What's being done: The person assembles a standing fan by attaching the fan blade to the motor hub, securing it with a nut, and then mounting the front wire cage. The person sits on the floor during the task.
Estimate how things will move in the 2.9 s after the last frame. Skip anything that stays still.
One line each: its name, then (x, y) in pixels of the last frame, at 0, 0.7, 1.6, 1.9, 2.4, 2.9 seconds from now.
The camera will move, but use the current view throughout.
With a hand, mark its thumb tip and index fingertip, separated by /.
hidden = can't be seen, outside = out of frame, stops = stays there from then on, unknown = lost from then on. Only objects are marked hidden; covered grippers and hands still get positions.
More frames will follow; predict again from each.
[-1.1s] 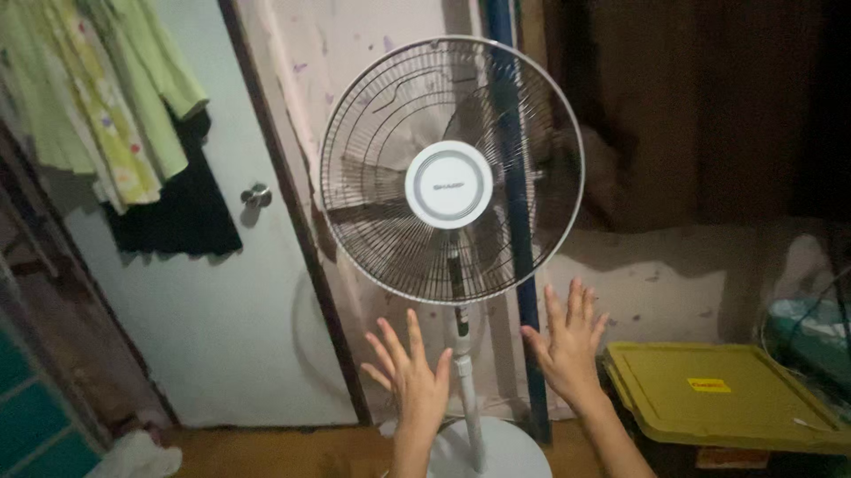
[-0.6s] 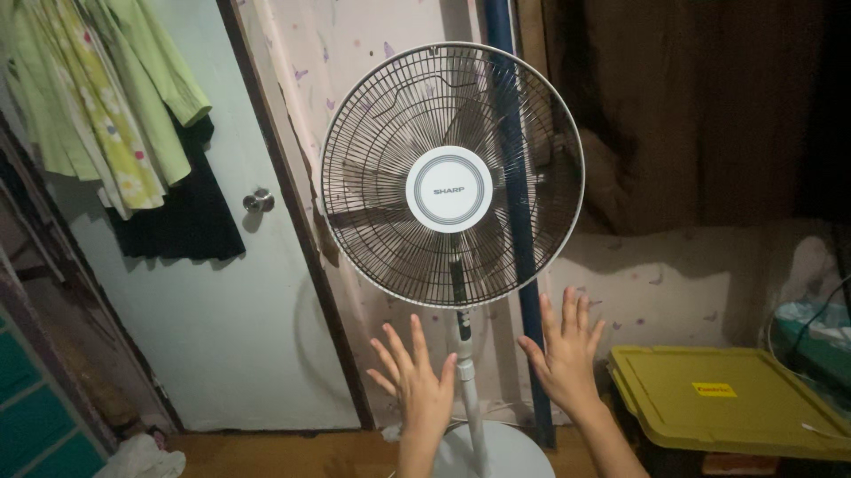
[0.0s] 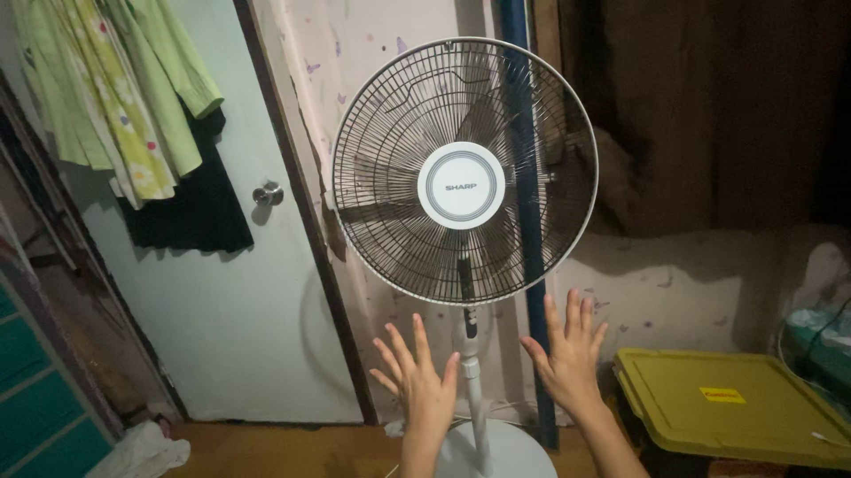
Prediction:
left hand: (457, 356)/(415, 318) (457, 348)/(416, 309) (431, 279)/(399, 252) (417, 261)/(382, 237) stops
right hand: (524, 340)/(550, 297) (520, 339)/(546, 295) (529, 270)/(558, 232) (533, 250)/(560, 212) stops

